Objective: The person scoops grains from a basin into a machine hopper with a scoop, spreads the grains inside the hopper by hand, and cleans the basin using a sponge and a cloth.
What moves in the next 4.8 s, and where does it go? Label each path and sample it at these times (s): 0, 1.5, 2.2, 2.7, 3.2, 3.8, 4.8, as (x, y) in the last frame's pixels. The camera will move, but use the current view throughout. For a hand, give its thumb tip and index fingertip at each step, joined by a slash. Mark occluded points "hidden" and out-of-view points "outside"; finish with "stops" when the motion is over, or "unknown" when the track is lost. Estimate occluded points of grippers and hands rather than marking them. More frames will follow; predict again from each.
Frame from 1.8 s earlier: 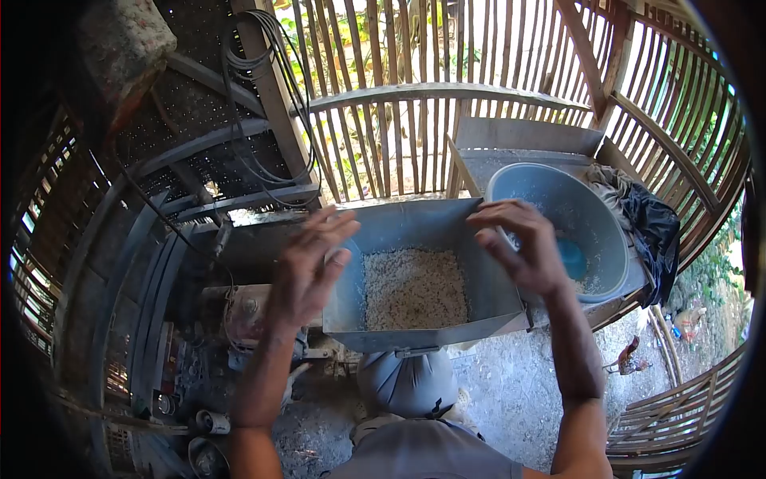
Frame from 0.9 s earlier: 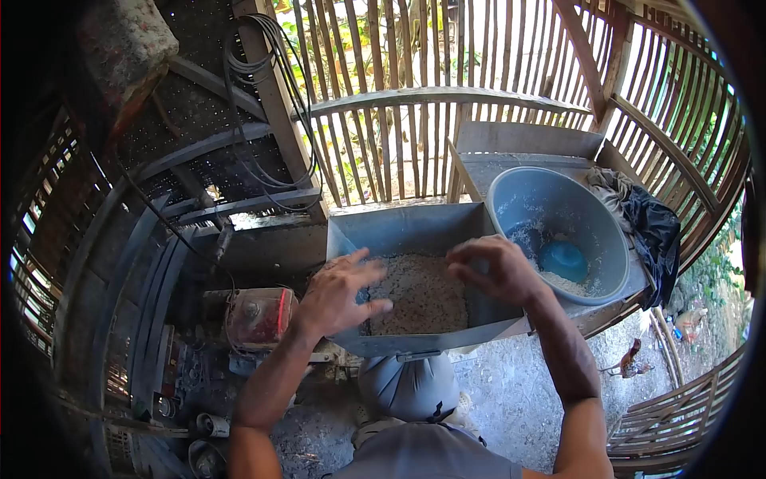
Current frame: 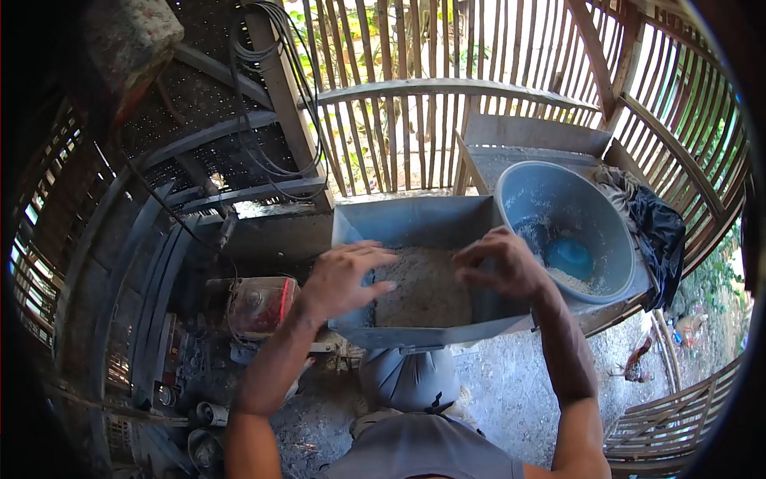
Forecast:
right hand: (464, 269)/(465, 258) (469, 259)/(466, 248) (468, 261)/(471, 250) (472, 257)/(470, 250) (479, 251)/(472, 241) (468, 263)/(470, 251) (461, 261)/(464, 249)

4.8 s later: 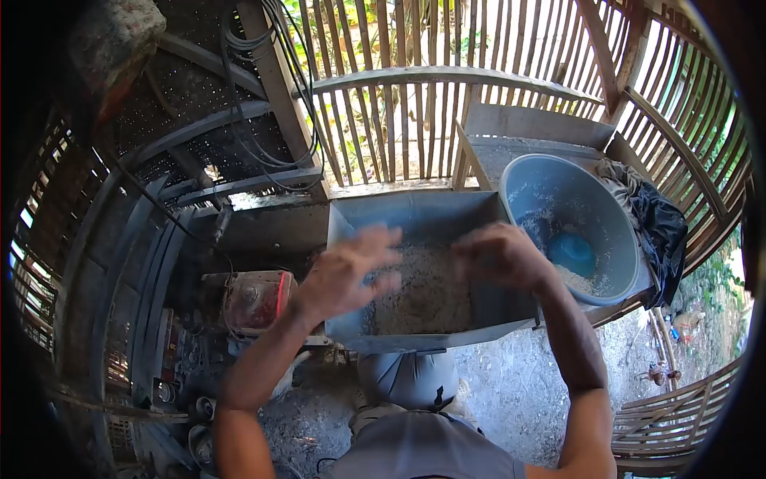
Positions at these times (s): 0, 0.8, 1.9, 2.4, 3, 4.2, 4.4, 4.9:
left hand: (394, 287)/(390, 261) (389, 291)/(384, 270) (387, 281)/(385, 265) (398, 274)/(397, 269) (383, 289)/(385, 283) (419, 311)/(411, 305) (411, 325)/(391, 326) (404, 329)/(408, 319)
right hand: (465, 263)/(468, 250) (463, 262)/(464, 252) (471, 273)/(464, 269) (429, 286)/(423, 276) (431, 284)/(428, 280) (435, 287)/(431, 281) (445, 296)/(435, 284) (444, 326)/(442, 320)

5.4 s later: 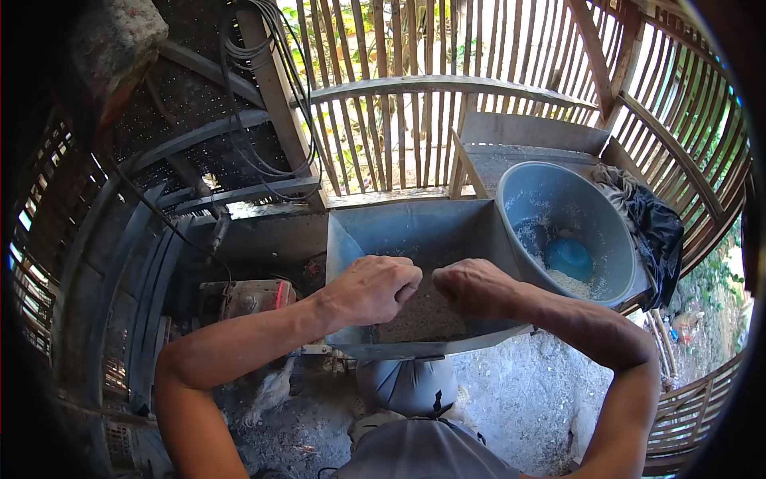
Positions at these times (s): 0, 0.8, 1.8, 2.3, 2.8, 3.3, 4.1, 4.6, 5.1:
large grey-blue plastic basin: (566, 234) (566, 234) (566, 234) (566, 234) (566, 234) (574, 238) (625, 208) (586, 229) (592, 241)
small blue plastic scoop bowl: (567, 259) (567, 259) (567, 259) (567, 259) (558, 244) (567, 270) (561, 233) (556, 212) (489, 174)
left hand: (393, 299)/(399, 298) (404, 288)/(399, 273) (355, 285)/(372, 279) (544, 277)/(538, 252) (573, 313)/(538, 303) (562, 283)/(537, 272) (622, 232)/(614, 187) (551, 274)/(525, 245) (550, 276)/(512, 270)
right hand: (454, 299)/(452, 295) (473, 269)/(469, 256) (522, 253)/(516, 230) (597, 275)/(574, 244) (575, 238)/(562, 229) (585, 252)/(570, 246) (589, 266)/(583, 264) (582, 215)/(572, 209) (535, 157)/(524, 158)

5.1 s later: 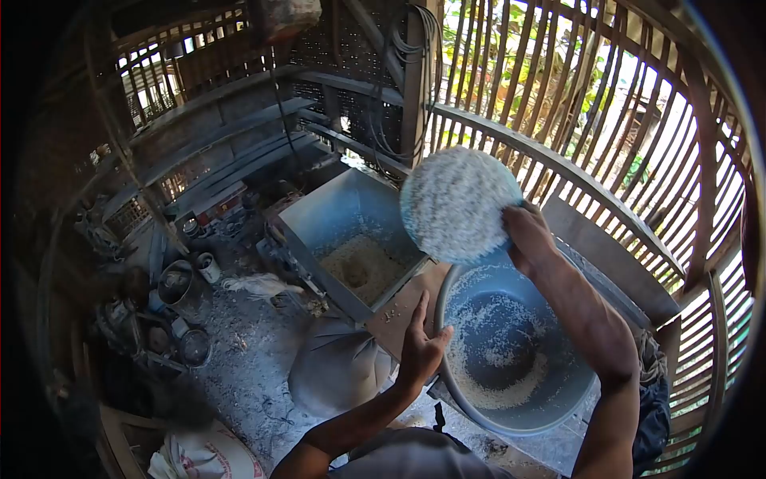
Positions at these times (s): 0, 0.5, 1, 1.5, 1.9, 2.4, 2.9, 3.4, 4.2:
large grey-blue plastic basin: (517, 338) (517, 338) (519, 338) (525, 337) (561, 342) (586, 350) (529, 336) (519, 342) (519, 342)
small blue plastic scoop bowl: (461, 206) (360, 231) (539, 285) (499, 384) (558, 374) (551, 341) (542, 306) (414, 177) (485, 194)
left hand: (450, 327)/(426, 292) (466, 330)/(453, 291) (458, 335)/(440, 304) (460, 331)/(455, 295) (523, 317)/(536, 269) (603, 311)/(615, 267) (469, 318)/(474, 274) (463, 326)/(473, 302) (486, 356)/(494, 345)
right hand: (502, 211)/(493, 207) (397, 229)/(370, 193) (557, 287)/(549, 261) (519, 371)/(504, 354) (573, 384)/(571, 363) (540, 379)/(540, 371) (546, 331)/(544, 322) (446, 197)/(439, 175) (498, 229)/(501, 178)

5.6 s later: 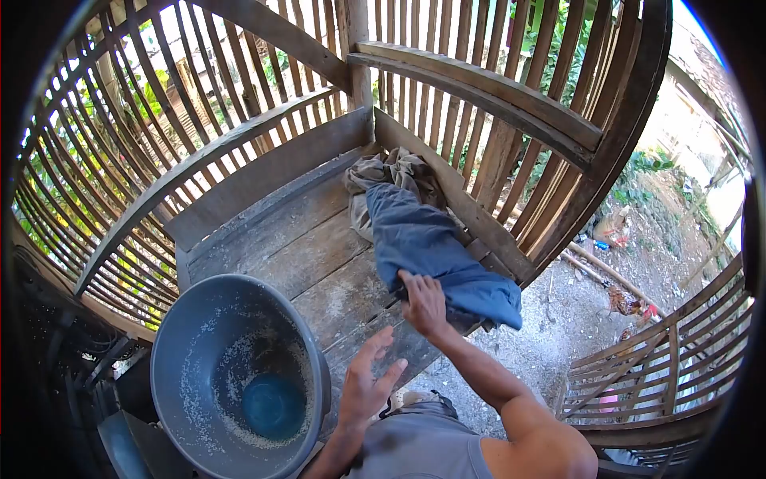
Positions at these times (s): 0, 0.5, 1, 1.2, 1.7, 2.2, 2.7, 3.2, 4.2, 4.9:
dark blue cloth: (433, 257) (424, 259) (418, 266) (413, 265) (444, 160) (378, 324) (427, 249) (382, 286) (377, 295) (375, 351)
pale yellow sponge: hidden hidden hidden hidden hidden hidden hidden hidden (392, 285) (398, 223)
left hand: (404, 365)/(389, 332) (411, 323)/(384, 293) (384, 303)/(367, 291) (378, 295)/(369, 288) (409, 198)/(399, 183) (360, 292)/(357, 279) (400, 282)/(396, 274) (371, 317)/(345, 310) (343, 299)/(345, 302) (333, 309)/(307, 297)
right hand: (405, 297)/(405, 270) (454, 258)/(455, 242) (427, 269)/(428, 251) (427, 281)/(430, 249) (474, 147)/(479, 120) (407, 303)/(409, 289) (455, 257)/(458, 232) (404, 319)/(398, 301) (396, 289)/(415, 279) (431, 192)/(424, 206)

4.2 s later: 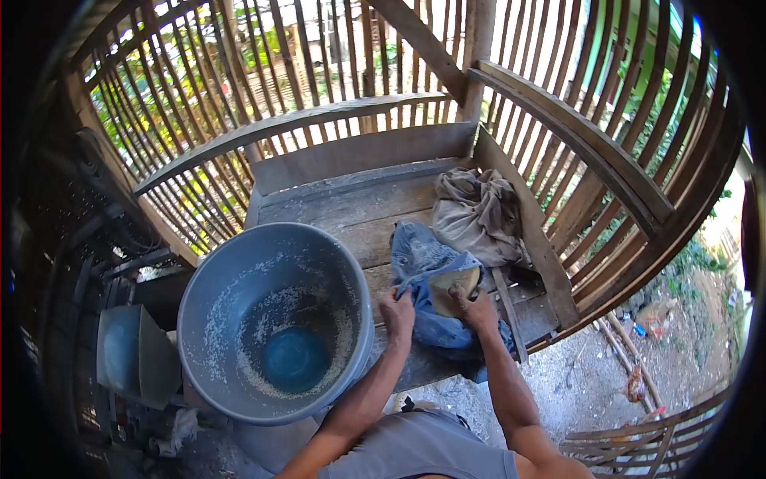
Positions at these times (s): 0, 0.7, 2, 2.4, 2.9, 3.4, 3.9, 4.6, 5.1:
small blue plastic scoop bowl: (294, 359) (294, 359) (275, 389) (239, 390) (249, 342) (299, 275) (383, 300) stops
dark blue cloth: (437, 293) (417, 343) stops
pale yellow sponge: (454, 290) (485, 232) (195, 330) (187, 321) (172, 310) (179, 294) (271, 298) (239, 278) (249, 276)
left hand: (406, 286)/(406, 289) (401, 288)/(378, 270) (197, 348)/(181, 331) (186, 339)/(175, 321) (176, 334)/(160, 319) (174, 323)/(169, 314) (243, 299)/(244, 297) (193, 306)/(185, 291) (187, 295)/(189, 293)
right hand: (456, 294)/(475, 291) (522, 215)/(512, 224) (249, 368)/(256, 358) (218, 393)/(244, 381) (268, 340)/(249, 321) (324, 284)/(315, 260) (317, 339)/(321, 257) (240, 296)/(241, 269) (252, 292)/(246, 283)

